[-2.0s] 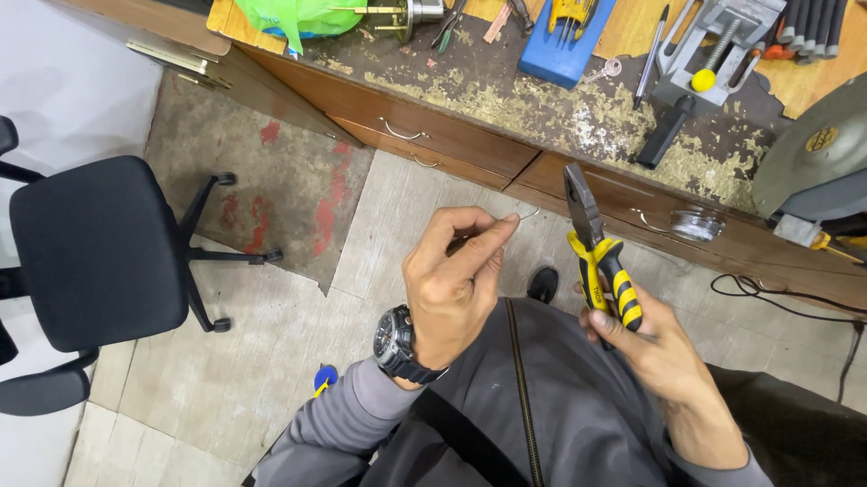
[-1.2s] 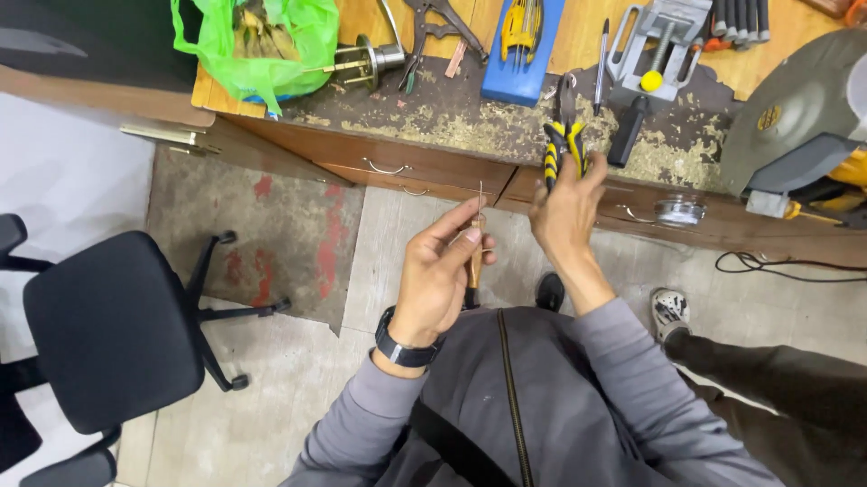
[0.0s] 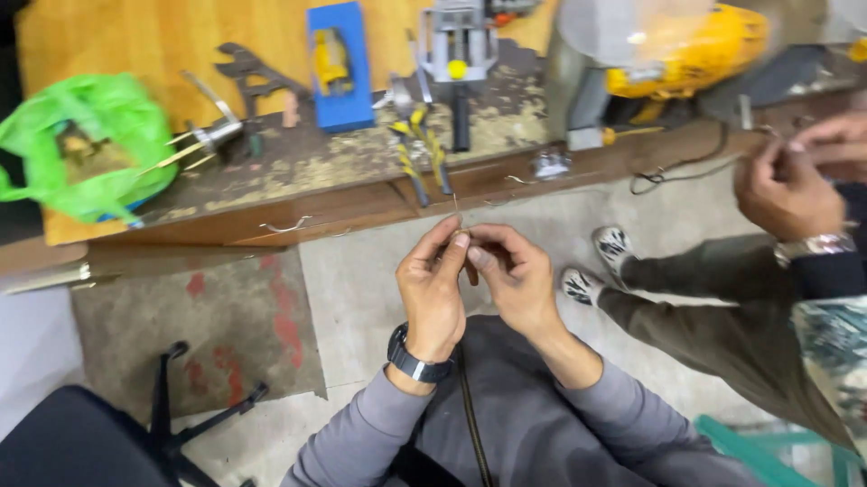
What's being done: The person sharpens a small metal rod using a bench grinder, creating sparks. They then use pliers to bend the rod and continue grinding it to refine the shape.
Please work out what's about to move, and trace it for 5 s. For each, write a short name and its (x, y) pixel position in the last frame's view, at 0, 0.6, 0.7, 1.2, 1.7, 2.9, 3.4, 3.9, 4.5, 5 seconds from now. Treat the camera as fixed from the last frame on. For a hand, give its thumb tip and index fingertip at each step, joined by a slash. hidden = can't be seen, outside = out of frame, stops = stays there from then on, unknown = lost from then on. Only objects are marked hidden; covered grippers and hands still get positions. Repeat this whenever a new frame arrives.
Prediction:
wooden-handled metal pick: (463, 243) (659, 152) (652, 148) (645, 145) (635, 144) (615, 154) (614, 157) (615, 158) (634, 164) (635, 148)
left hand: (466, 239)/(457, 217) (436, 190)/(412, 159) (403, 193)/(370, 157) (409, 216)/(363, 159) stops
right hand: (470, 249)/(469, 231) (668, 158)/(662, 146) (662, 153)/(656, 143) (651, 152)/(645, 142) (643, 150)/(638, 139) (614, 157)/(617, 146) (614, 162)/(618, 149) (616, 165)/(619, 153) (636, 174)/(638, 159) (636, 155)/(638, 141)

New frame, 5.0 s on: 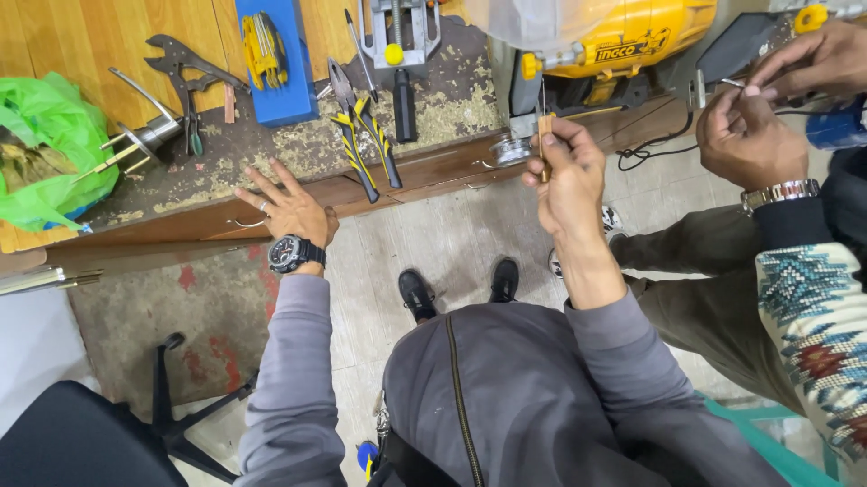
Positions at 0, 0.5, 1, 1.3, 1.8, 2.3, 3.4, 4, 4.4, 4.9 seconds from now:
wooden-handled metal pick: (545, 131) (541, 138) (543, 139) (545, 140) (532, 150) (520, 144) (540, 147) (550, 127) (539, 123) (540, 129)
left hand: (330, 214)/(268, 161) (323, 215)/(269, 163) (323, 215)/(270, 164) (327, 215)/(270, 164) (317, 213)/(270, 162) (308, 210)/(269, 163) (296, 209)/(268, 164) (330, 215)/(268, 162) stops
right hand: (546, 138)/(547, 123) (545, 142)/(544, 129) (547, 143)/(546, 130) (550, 141)/(549, 129) (536, 151)/(535, 137) (522, 149)/(520, 132) (545, 161)/(539, 143) (553, 132)/(555, 118) (541, 124)/(542, 112) (544, 129)/(543, 118)

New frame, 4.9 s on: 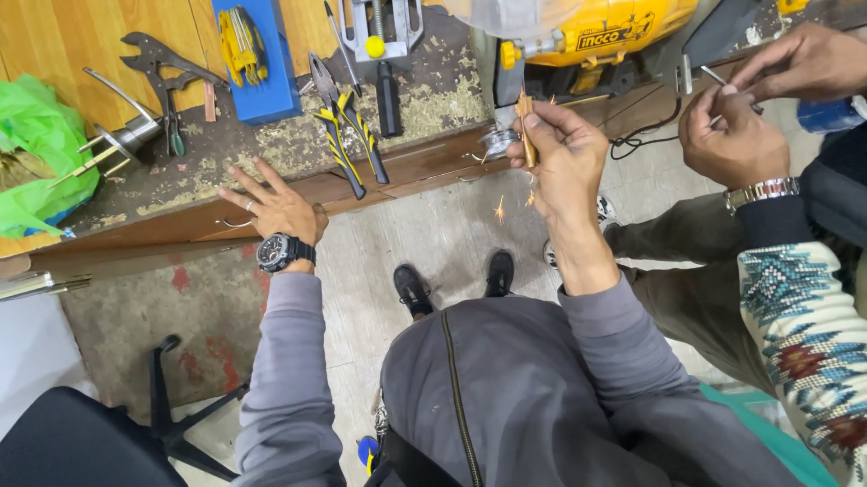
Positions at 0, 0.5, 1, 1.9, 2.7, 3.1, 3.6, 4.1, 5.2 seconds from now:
wooden-handled metal pick: (526, 118) (525, 118) (531, 134) (514, 124) (512, 114) (514, 119) (517, 129) (541, 124) (529, 119)
left hand: (318, 213)/(252, 159) (316, 213)/(253, 159) (289, 206)/(251, 160) (312, 208)/(254, 158) (304, 209)/(254, 161) (307, 204)/(254, 158) (306, 205)/(253, 156) (316, 207)/(254, 158) (314, 208)/(254, 158)
right hand: (530, 117)/(528, 106) (528, 117)/(527, 106) (536, 133)/(535, 120) (518, 125)/(519, 114) (515, 113)/(517, 103) (519, 120)/(521, 110) (523, 132)/(525, 120) (546, 128)/(548, 116) (533, 118)/(535, 106)

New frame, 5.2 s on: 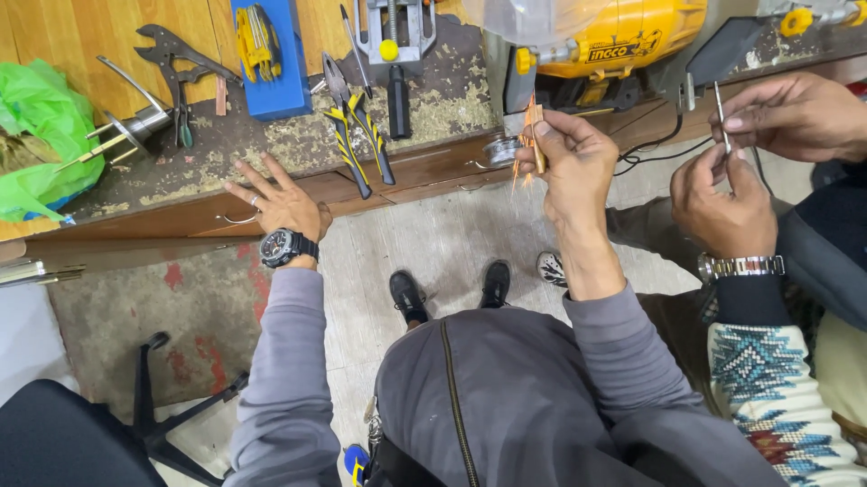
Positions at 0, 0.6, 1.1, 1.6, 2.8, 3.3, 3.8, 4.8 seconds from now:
wooden-handled metal pick: (536, 127) (520, 147) (526, 137) (524, 132) (526, 138) (544, 132) (533, 128) (537, 126)
left hand: (317, 206)/(261, 153) (295, 199)/(259, 152) (295, 203)/(260, 155) (289, 203)/(258, 156) (287, 203)/(261, 153) (284, 203)/(258, 156) (287, 205)/(258, 157) (316, 208)/(258, 153)
right hand: (540, 126)/(542, 115) (526, 147)/(527, 136) (532, 139)/(534, 129) (530, 132)/(532, 123) (531, 137)/(535, 128) (550, 137)/(552, 126) (538, 126)/(540, 117) (539, 125)/(541, 115)

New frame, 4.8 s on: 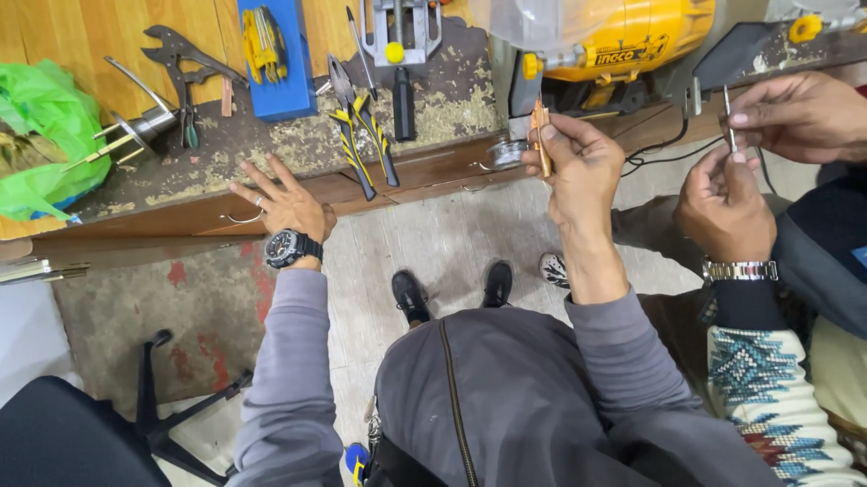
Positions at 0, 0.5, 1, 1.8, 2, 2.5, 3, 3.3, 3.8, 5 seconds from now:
wooden-handled metal pick: (543, 129) (551, 176) (549, 209) (549, 209) (549, 208) (554, 215) (555, 213) (561, 210) (541, 138) (534, 129)
left hand: (322, 208)/(265, 154) (299, 205)/(266, 159) (316, 207)/(266, 156) (317, 208)/(267, 156) (312, 208)/(267, 157) (306, 208)/(265, 158) (329, 214)/(266, 158) (329, 214)/(266, 157) (327, 215)/(267, 157) (299, 206)/(265, 156)
right hand: (546, 128)/(548, 118) (558, 181)/(560, 165) (558, 218)/(534, 197) (559, 212)/(530, 201) (558, 214)/(530, 202) (565, 213)/(542, 224) (574, 211)/(552, 236) (571, 210)/(546, 231) (544, 135)/(541, 132) (539, 120)/(534, 123)

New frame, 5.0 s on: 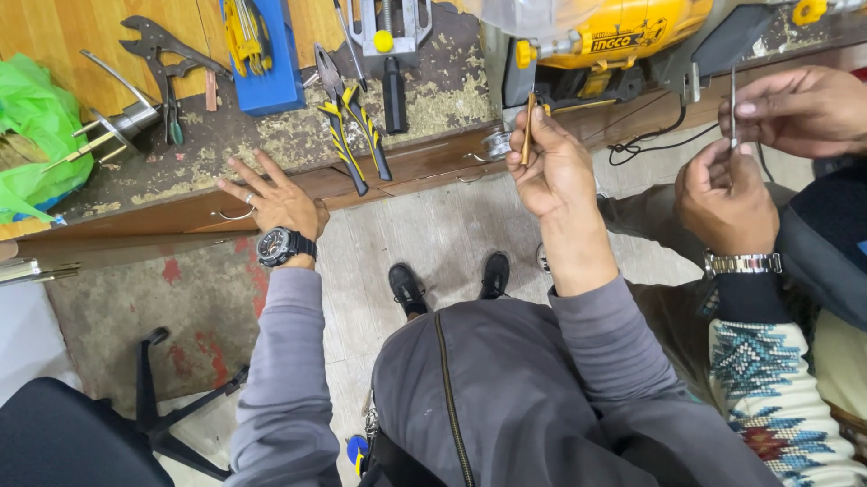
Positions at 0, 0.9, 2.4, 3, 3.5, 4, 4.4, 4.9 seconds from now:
left hand: (290, 202)/(252, 151) (313, 206)/(253, 153) (322, 207)/(254, 151) (319, 207)/(255, 152) (323, 209)/(254, 151) (317, 207)/(255, 152) (320, 207)/(255, 152) (297, 201)/(254, 152)
right hand: (533, 110)/(528, 113) (525, 124)/(519, 127) (524, 120)/(526, 113) (526, 116)/(527, 108) (531, 119)/(530, 110) (540, 122)/(537, 113) (545, 123)/(542, 116) (551, 123)/(547, 117)

